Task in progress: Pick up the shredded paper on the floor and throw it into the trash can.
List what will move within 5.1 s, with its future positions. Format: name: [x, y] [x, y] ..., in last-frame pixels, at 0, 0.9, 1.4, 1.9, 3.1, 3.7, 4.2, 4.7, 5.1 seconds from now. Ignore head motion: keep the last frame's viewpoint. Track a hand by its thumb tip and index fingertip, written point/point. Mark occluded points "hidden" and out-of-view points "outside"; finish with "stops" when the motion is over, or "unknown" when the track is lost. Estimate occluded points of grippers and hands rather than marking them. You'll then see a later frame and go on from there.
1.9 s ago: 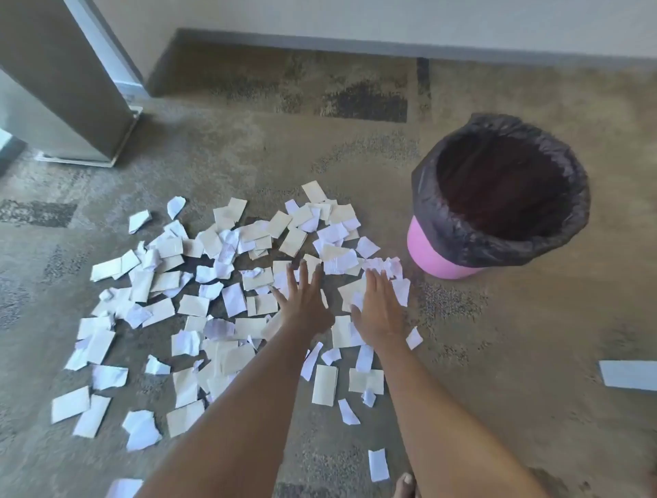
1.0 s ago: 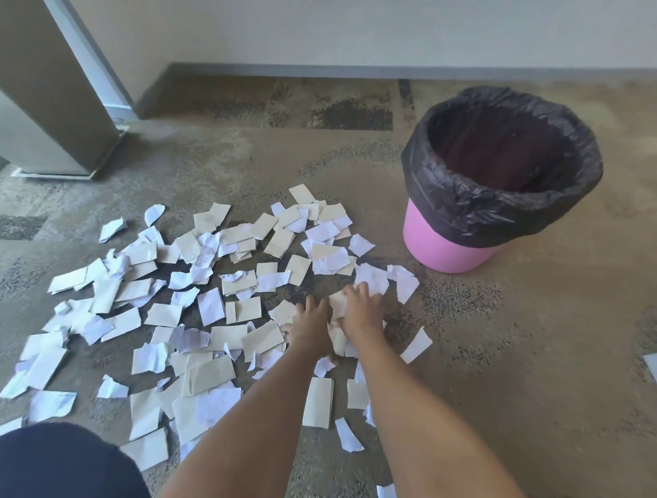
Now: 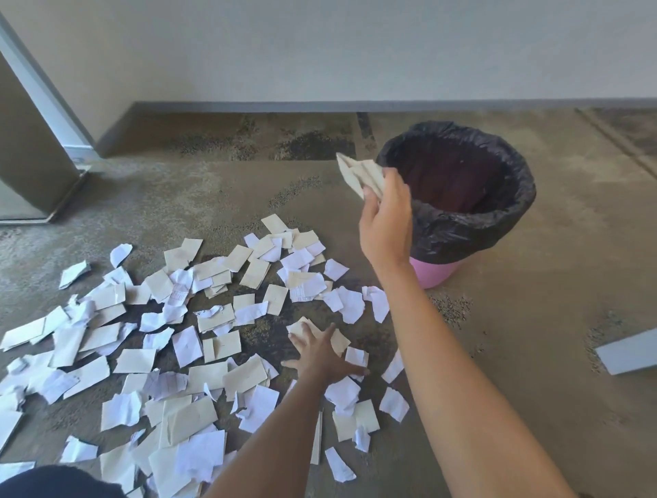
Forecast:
bunch of beige paper scraps: [313, 334] [309, 330] [273, 306] [283, 278] hidden hidden hidden hidden hidden
bunch of white paper scraps: [358, 302] [358, 302] [353, 299] [334, 293] [395, 192] hidden hidden hidden hidden
bunch of white and beige paper scraps: hidden [322, 410] [322, 410] [322, 410] [322, 410] [322, 410] [322, 410] [322, 390] [314, 420]
left hand: [364, 367]/[334, 324] [317, 346]/[324, 333] [287, 318]/[286, 317] [284, 279]/[285, 269] [359, 147]/[368, 135] [340, 274]/[344, 265] [370, 436]/[357, 355] [317, 456]/[348, 392] [316, 425]/[336, 396]
right hand: [381, 188]/[383, 177] [370, 262]/[370, 247] [326, 308]/[362, 286] [327, 300]/[338, 285] [409, 193]/[406, 185] [476, 169]/[474, 164] [368, 322]/[379, 305] [347, 395]/[353, 366] [345, 455]/[346, 399]

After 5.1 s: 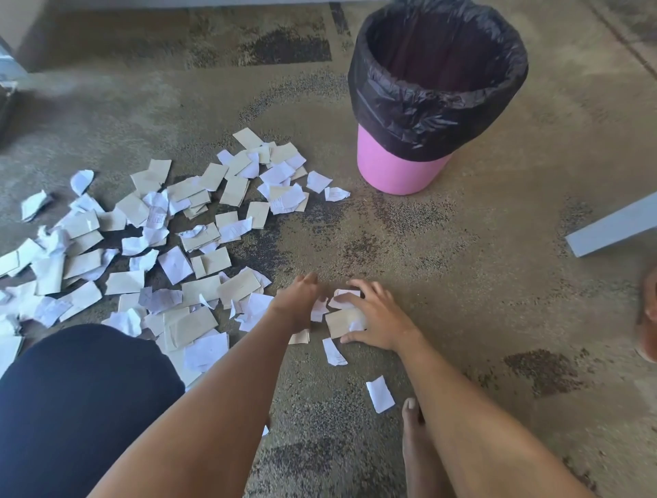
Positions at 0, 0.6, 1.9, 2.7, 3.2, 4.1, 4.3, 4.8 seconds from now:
bunch of white and beige paper scraps: [309, 318] [305, 335] outside hidden hidden hidden hidden hidden
bunch of beige and white paper scraps: [346, 317] [342, 311] [476, 32] hidden hidden hidden hidden hidden
small bunch of white paper scraps: hidden hidden [376, 321] [376, 321] [369, 329] [388, 400] [397, 396] [371, 308]
small bunch of white paper scraps: hidden hidden [326, 284] [332, 296] [332, 297] [333, 350] [331, 358] [325, 354]
left hand: [311, 321]/[328, 296] [302, 349]/[313, 300] outside/[402, 5] [344, 298]/[324, 270] [330, 305]/[323, 283] [328, 351]/[336, 339] [324, 368]/[343, 341] [326, 366]/[331, 352]
right hand: [339, 341]/[337, 297] [340, 324]/[342, 310] [476, 29]/[486, 23] [369, 291]/[384, 276] [361, 338]/[368, 317] [425, 407]/[431, 393] [435, 385]/[428, 374] [391, 333]/[385, 319]

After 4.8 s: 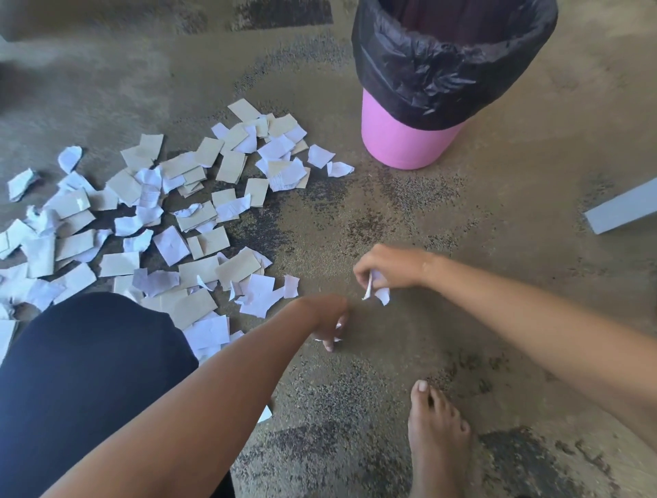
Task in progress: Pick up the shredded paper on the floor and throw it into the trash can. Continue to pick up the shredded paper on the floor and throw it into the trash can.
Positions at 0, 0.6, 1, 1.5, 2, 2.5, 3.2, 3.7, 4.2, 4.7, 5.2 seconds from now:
small bunch of white paper scraps: [377, 287] [256, 238] hidden hidden hidden hidden hidden hidden hidden hidden hidden
large handful of mixed paper scraps: [251, 280] [251, 280] [242, 285] [247, 291] [269, 277] [239, 171] outside [473, 13] hidden hidden hidden
large handful of mixed paper scraps: [199, 320] [199, 320] [190, 332] [203, 333] [194, 287] [174, 191] outside outside hidden hidden hidden
left hand: [330, 348]/[335, 334] [185, 281]/[187, 270] [253, 324]/[212, 266] [237, 357]/[213, 279] [208, 305]/[194, 278] [206, 236]/[201, 221] outside outside [343, 62]/[339, 44] [295, 268]/[245, 218] [286, 288]/[253, 244]
right hand: [398, 313]/[391, 299] [273, 245]/[256, 247] [250, 317]/[219, 266] [256, 302]/[234, 282] [258, 278]/[251, 265] [224, 158]/[235, 144] outside outside outside [312, 161]/[319, 138] [259, 159]/[296, 146]

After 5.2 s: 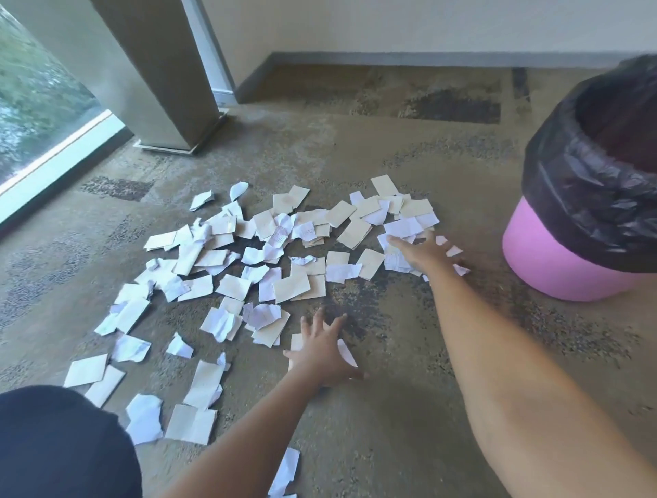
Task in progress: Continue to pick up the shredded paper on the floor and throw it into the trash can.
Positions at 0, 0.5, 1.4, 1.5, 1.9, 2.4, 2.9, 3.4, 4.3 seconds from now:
bunch of white and beige paper scraps: [408, 258] [386, 266] [396, 158] [421, 134] outside outside hidden hidden hidden
bunch of white and beige paper scraps: [321, 350] [315, 359] [316, 364] [312, 369] [391, 303] outside hidden hidden hidden
bunch of white paper scraps: hidden hidden [389, 296] [389, 296] [389, 296] [389, 296] [389, 296] [389, 296] [380, 315]
left hand: [365, 379]/[348, 315] [335, 341]/[350, 329] [327, 340]/[332, 337] [331, 337]/[332, 336] [391, 284]/[407, 274] [643, 67]/outside outside [407, 280]/[401, 288] [334, 345]/[330, 337]
right hand: [384, 237]/[424, 233] [361, 279]/[373, 254] [400, 168]/[419, 159] [431, 142]/[453, 133] outside outside outside [488, 129]/[487, 118] [382, 322]/[379, 315]

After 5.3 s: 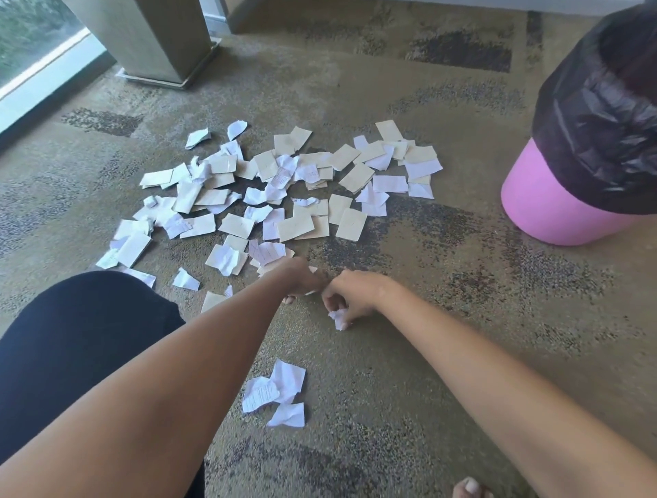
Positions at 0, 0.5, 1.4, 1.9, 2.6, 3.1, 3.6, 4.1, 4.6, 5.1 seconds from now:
bunch of white paper scraps: [338, 318] [280, 339] [264, 406] [303, 282] [346, 245] [358, 226] [375, 178] [550, 56] outside hidden
bunch of beige and white paper scraps: [269, 256] [269, 256] [269, 256] [263, 260] [246, 249] [253, 249] [298, 181] [462, 99] outside hidden
left hand: [321, 281]/[303, 292] [297, 266]/[296, 267] [262, 236]/[236, 231] [288, 255]/[241, 226] [267, 259]/[258, 238] [259, 257]/[253, 238] [315, 192]/[310, 188] [469, 128]/[459, 102] outside outside
right hand: [341, 326]/[334, 314] [302, 327]/[280, 339] [274, 390]/[266, 391] [321, 278]/[309, 280] [357, 244]/[349, 243] [359, 226]/[360, 227] [379, 176]/[377, 171] [553, 56]/[547, 56] outside outside

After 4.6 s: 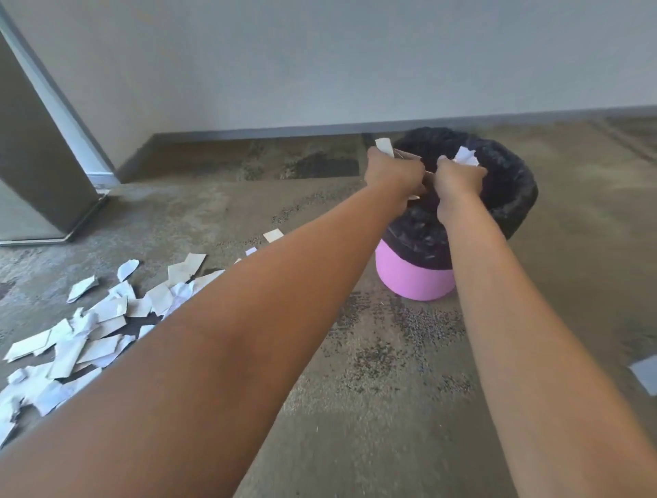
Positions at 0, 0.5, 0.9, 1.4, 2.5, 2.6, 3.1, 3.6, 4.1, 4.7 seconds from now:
bunch of beige and white paper scraps: [252, 330] [252, 330] [252, 330] [252, 330] [246, 318] [245, 319] [243, 332] [227, 307] [273, 301] [218, 330]
bunch of beige and white paper scraps: hidden hidden hidden [210, 338] [217, 333] [219, 333] [216, 336] [179, 337] [166, 328] [167, 364]
left hand: [427, 177]/[398, 159] [401, 138]/[405, 138] [316, 251]/[308, 240] [234, 347]/[197, 326] [228, 346]/[217, 316] [213, 341]/[213, 321] [207, 345]/[205, 347] [188, 339]/[184, 339] [197, 319]/[183, 334] [196, 364]/[146, 357]
right hand: [439, 161]/[462, 167] [446, 145]/[443, 143] [395, 137]/[400, 121] [272, 262]/[279, 250] [238, 347]/[227, 309] [237, 345]/[230, 305] [244, 352]/[243, 307] [221, 308]/[243, 288] [270, 302]/[281, 276] [206, 328]/[220, 309]

